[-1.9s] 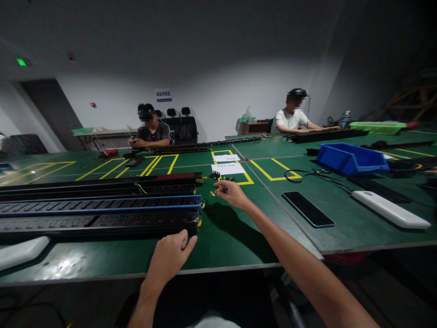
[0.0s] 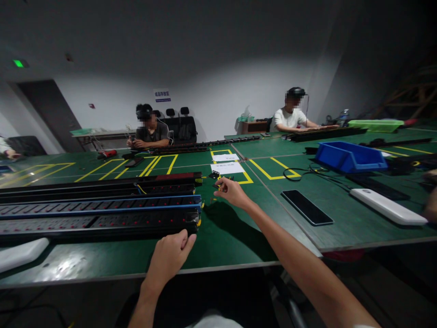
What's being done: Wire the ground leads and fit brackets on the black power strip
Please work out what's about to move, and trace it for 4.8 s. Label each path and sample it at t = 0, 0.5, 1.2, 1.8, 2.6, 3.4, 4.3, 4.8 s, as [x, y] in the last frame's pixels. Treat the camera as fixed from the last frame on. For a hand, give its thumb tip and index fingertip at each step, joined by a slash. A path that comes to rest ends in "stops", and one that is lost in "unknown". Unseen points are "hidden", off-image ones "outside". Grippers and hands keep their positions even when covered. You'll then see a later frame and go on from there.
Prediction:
short yellow-green ground lead: [221, 189] [220, 189] [219, 189] [223, 193] [216, 193] [215, 197] [218, 184] [219, 185]
right hand: [216, 193]/[216, 186] [216, 196]/[216, 187] [219, 192]/[215, 185] [216, 195]/[214, 185] [220, 196]/[213, 192] [216, 198]/[214, 195] [220, 187]/[220, 186] [220, 186]/[217, 182]

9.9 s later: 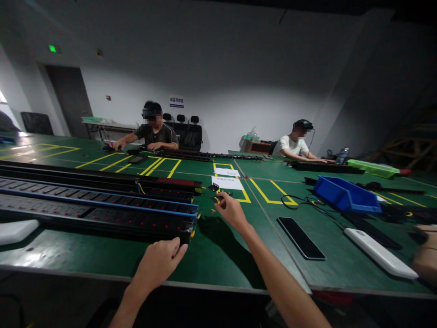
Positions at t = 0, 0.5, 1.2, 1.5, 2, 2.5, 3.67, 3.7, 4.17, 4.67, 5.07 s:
short yellow-green ground lead: [216, 205] [218, 202] [217, 199] [214, 202] [216, 199] [216, 209] [215, 213] [215, 214] [217, 216] [213, 210] [214, 203]
right hand: [217, 205]/[216, 196] [215, 206]/[214, 198] [217, 203]/[214, 198] [218, 202]/[213, 198] [216, 203]/[213, 199] [213, 206]/[215, 203] [218, 210]/[208, 205] [217, 210]/[208, 206] [216, 208]/[213, 207] [215, 211]/[210, 210] [214, 204]/[214, 205]

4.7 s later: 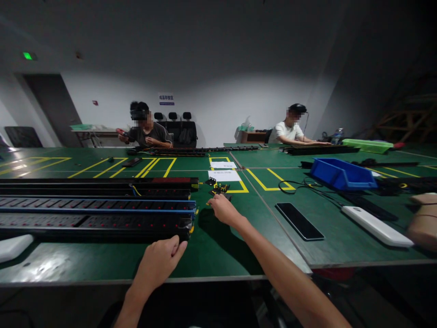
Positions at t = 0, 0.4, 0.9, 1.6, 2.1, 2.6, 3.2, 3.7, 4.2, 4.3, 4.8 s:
short yellow-green ground lead: [211, 205] [211, 197] [214, 195] [207, 200] [208, 202] [213, 203] [211, 206] [212, 200] [214, 210] [214, 210] [213, 201]
right hand: [214, 205]/[209, 205] [211, 199]/[211, 200] [213, 198]/[217, 199] [211, 202]/[205, 194] [212, 201]/[209, 194] [211, 202]/[210, 194] [213, 201]/[207, 194] [212, 202]/[209, 193] [209, 205]/[209, 196] [209, 206]/[208, 196] [213, 204]/[207, 192]

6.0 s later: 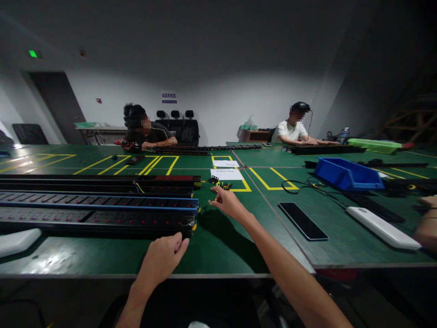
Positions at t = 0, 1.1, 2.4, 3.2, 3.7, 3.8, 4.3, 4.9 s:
short yellow-green ground lead: [213, 201] [213, 204] [216, 192] [215, 195] [216, 201] [215, 202] [213, 192] [216, 194]
right hand: [214, 202]/[210, 190] [211, 202]/[211, 195] [216, 197]/[213, 190] [218, 199]/[213, 198] [219, 201]/[214, 199] [218, 199]/[213, 199] [217, 195]/[217, 197] [215, 196]/[221, 204]

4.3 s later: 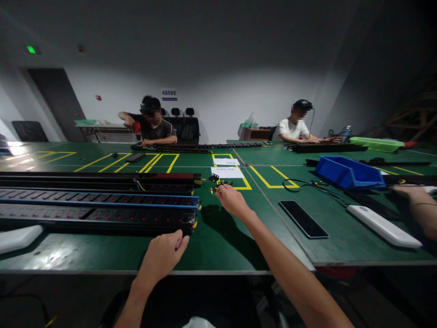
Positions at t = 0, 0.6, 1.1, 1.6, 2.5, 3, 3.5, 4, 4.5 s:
short yellow-green ground lead: [214, 190] [216, 192] [210, 197] [215, 199] [213, 203] [214, 205] stops
right hand: [218, 192]/[218, 195] [215, 194]/[222, 202] [217, 196]/[216, 197] [221, 198]/[214, 196] [218, 203]/[212, 203] [217, 207]/[212, 207] [215, 209]/[213, 211] stops

